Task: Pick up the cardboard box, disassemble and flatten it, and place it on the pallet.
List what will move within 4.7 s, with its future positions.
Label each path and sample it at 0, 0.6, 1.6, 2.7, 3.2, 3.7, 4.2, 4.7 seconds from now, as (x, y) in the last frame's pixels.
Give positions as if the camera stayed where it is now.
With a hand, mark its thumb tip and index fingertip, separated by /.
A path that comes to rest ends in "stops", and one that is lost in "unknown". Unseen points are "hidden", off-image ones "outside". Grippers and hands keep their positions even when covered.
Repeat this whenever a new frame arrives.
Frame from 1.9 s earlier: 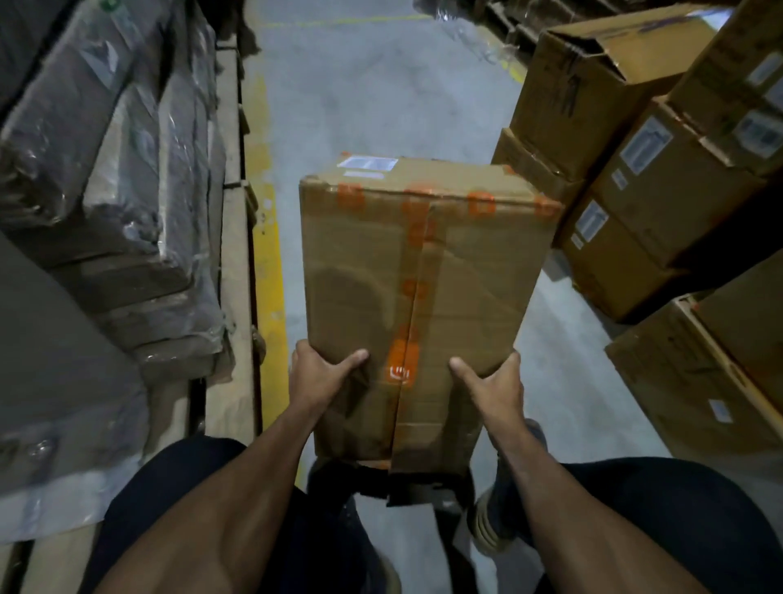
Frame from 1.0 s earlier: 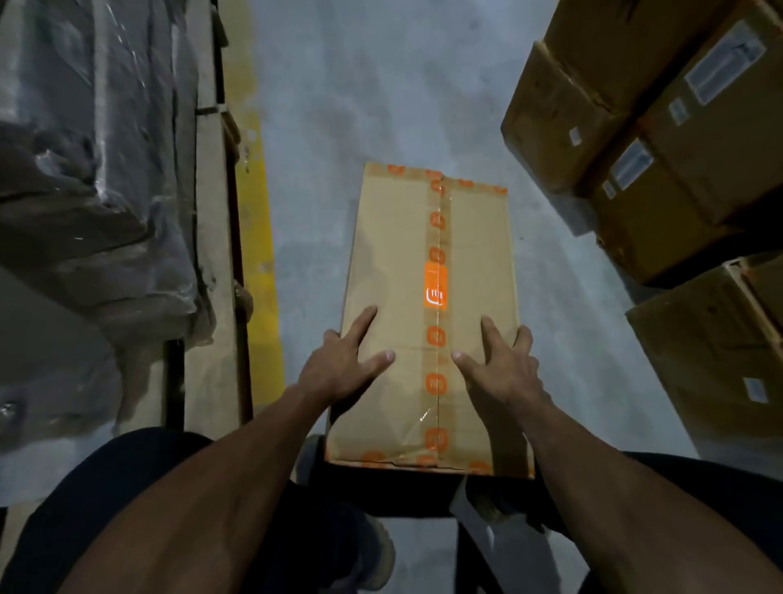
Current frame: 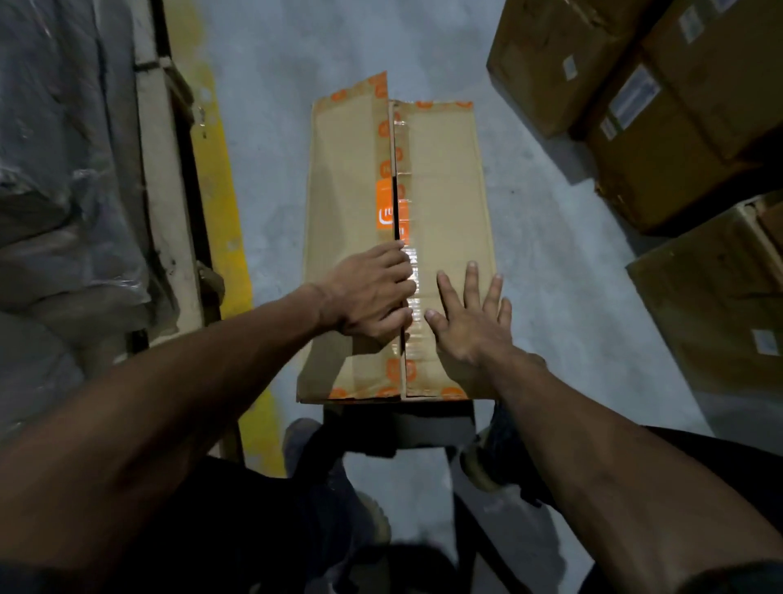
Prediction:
cardboard box with orange tape: (398, 251) (375, 256) (392, 248) (397, 253) (391, 224) (390, 225) (385, 245) (390, 233)
left hand: (411, 313)/(390, 297) (284, 288)/(284, 270) (308, 299)/(291, 284) (314, 298)/(290, 281) (307, 264)/(282, 250) (409, 263)/(393, 269) (405, 386)/(384, 376) (394, 379)/(388, 369)
right hand: (430, 308)/(442, 270) (427, 308)/(439, 270) (378, 313)/(409, 316) (480, 282)/(497, 291) (481, 253)/(488, 271) (489, 261)/(481, 278) (470, 281)/(484, 286) (477, 312)/(490, 294)

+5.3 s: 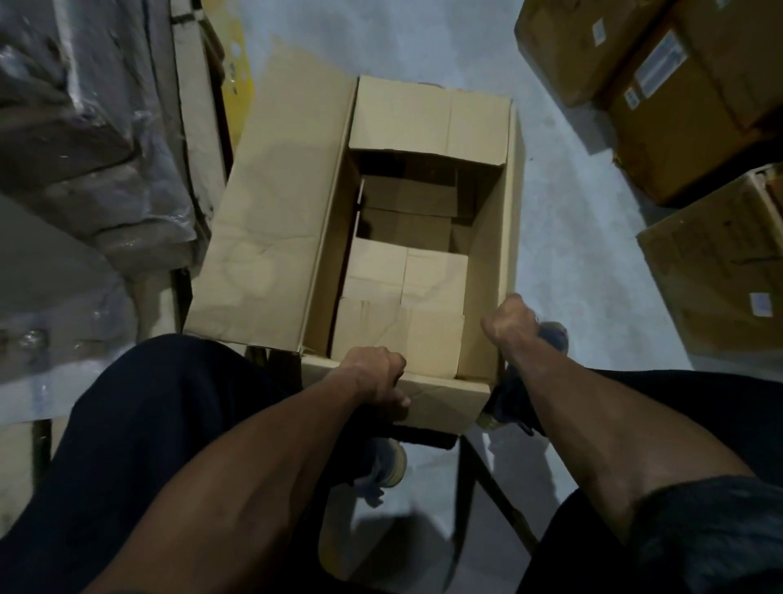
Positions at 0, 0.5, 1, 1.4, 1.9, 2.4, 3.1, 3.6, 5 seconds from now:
cardboard box with orange tape: (404, 245) (410, 247) (417, 230) (424, 201) (420, 218) (408, 227) (412, 238) (412, 216) (421, 157)
left hand: (410, 401)/(392, 378) (423, 172)/(422, 193) (422, 122)/(423, 121) (455, 40)/(441, 41) (445, 106)/(431, 100) (419, 124)/(412, 85) (336, 235)/(322, 229) (318, 217)/(317, 210) (467, 336)/(435, 349)
right hand: (491, 320)/(503, 309) (493, 220)/(509, 209) (490, 225)/(505, 214) (492, 223)/(508, 209) (489, 222)/(504, 209) (489, 228)/(506, 213) (491, 266)/(504, 251) (509, 232)/(519, 221) (577, 174)/(587, 151)

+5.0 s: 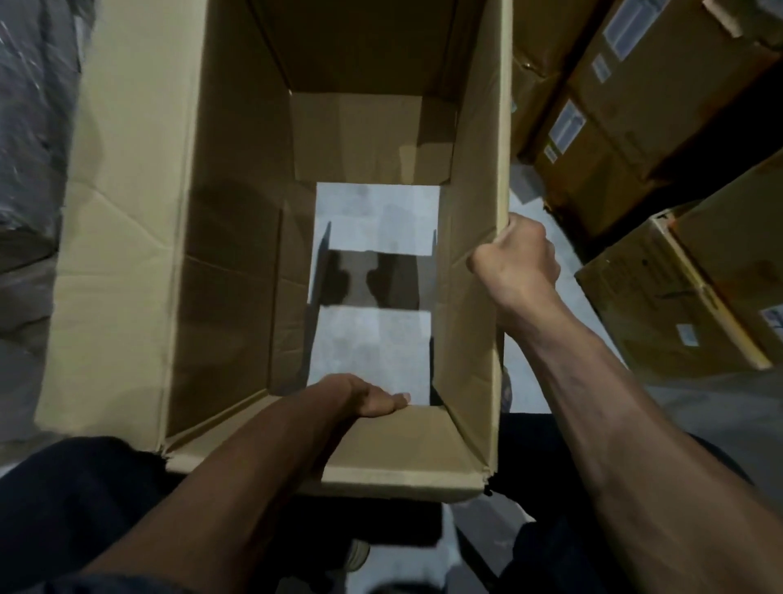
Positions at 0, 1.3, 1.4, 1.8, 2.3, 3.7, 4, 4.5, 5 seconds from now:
cardboard box with orange tape: (343, 233) (397, 248) (402, 254) (507, 271) (510, 251) (382, 126) (365, 224) (347, 243) (337, 246)
left hand: (411, 398)/(385, 411) (264, 262)/(242, 207) (272, 283)/(251, 223) (376, 383)/(370, 326) (438, 364)/(404, 290) (275, 58)/(279, 112) (332, 246)/(328, 273) (349, 348)/(356, 362) (258, 303)/(275, 308)
right hand: (477, 244)/(484, 223) (526, 246)/(537, 225) (527, 236)/(538, 216) (559, 226)/(569, 220) (543, 214)/(549, 205) (482, 231)/(494, 235) (435, 281)/(455, 274) (431, 288)/(453, 282) (420, 288)/(431, 283)

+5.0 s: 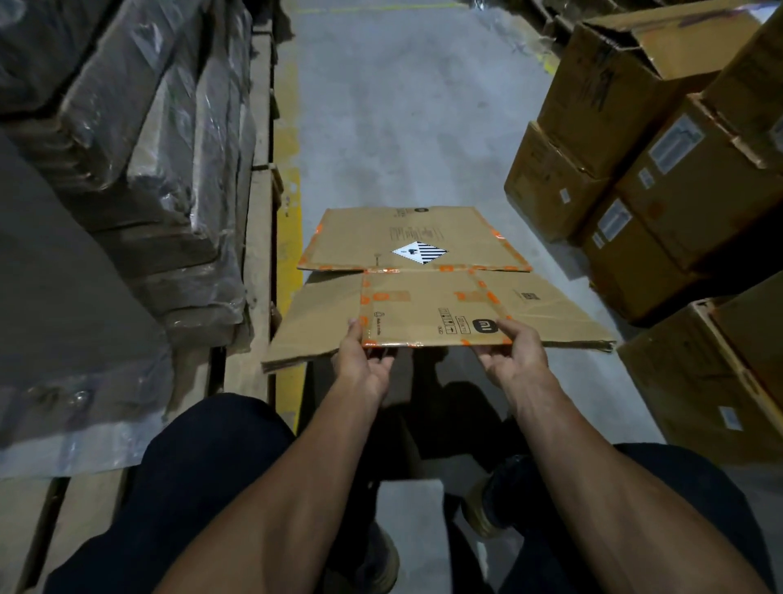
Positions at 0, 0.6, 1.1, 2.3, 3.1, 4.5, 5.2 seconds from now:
cardboard box with orange tape: (428, 282) (413, 185) outside hidden hidden outside outside
left hand: (365, 314)/(372, 321) (356, 262)/(354, 263) (337, 93)/(340, 108) unknown
right hand: (488, 323)/(495, 322) (477, 256)/(480, 256) (559, 83)/(565, 96) unknown

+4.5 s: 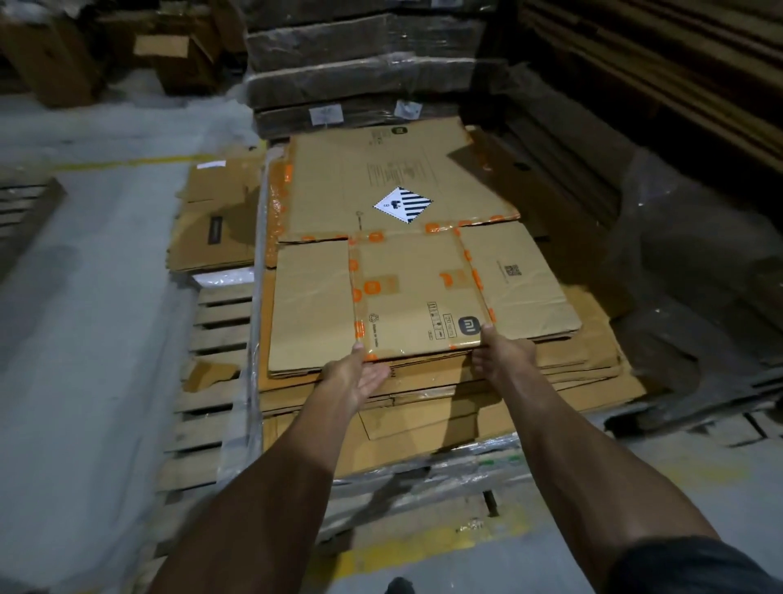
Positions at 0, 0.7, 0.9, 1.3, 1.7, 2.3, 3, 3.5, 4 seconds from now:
cardboard box with orange tape: (404, 245) (390, 258) (390, 258) (390, 258) hidden hidden hidden hidden hidden
left hand: (364, 348)/(373, 360) (470, 444)/(471, 429) (495, 518)/(489, 498) outside unknown
right hand: (483, 326)/(478, 345) (545, 504)/(588, 514) outside outside unknown

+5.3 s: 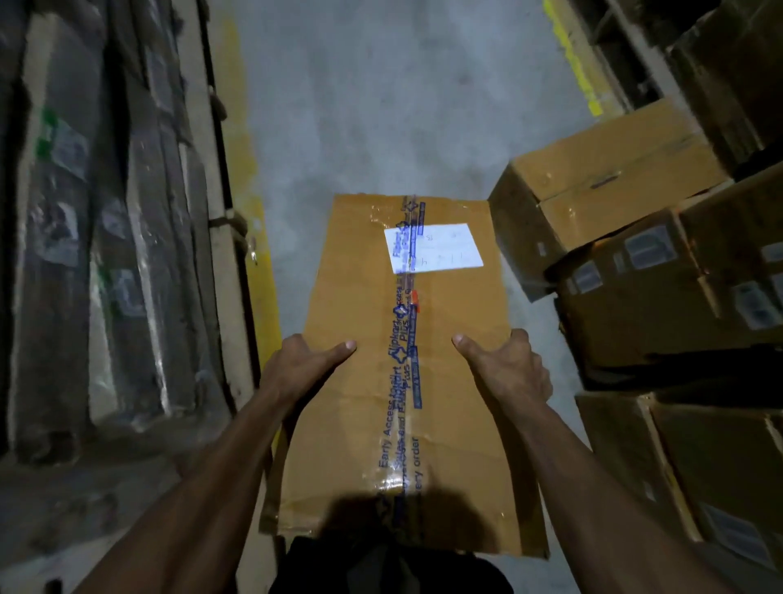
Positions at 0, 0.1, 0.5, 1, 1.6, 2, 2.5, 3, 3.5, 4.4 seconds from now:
cardboard box with blue-printed tape and white label: (407, 367) (407, 379) (394, 383) (388, 398) (390, 442) (422, 429) (420, 390) (417, 404) (419, 408) (418, 522)
left hand: (356, 339)/(327, 356) (364, 355)/(337, 365) (355, 382)/(325, 375) (347, 410)/(323, 394) (345, 504)/(330, 476) (375, 472)/(355, 455) (375, 427)/(358, 417) (378, 500)/(362, 451) (368, 470)/(363, 437) (371, 584)/(345, 510)
right hand: (460, 332)/(509, 337) (457, 345)/(499, 348) (435, 378)/(478, 372) (431, 404)/(467, 394) (435, 495)/(466, 488) (466, 486)/(489, 487) (455, 435)/(478, 441) (423, 515)/(458, 465) (441, 486)/(464, 455) (496, 498)/(526, 471)

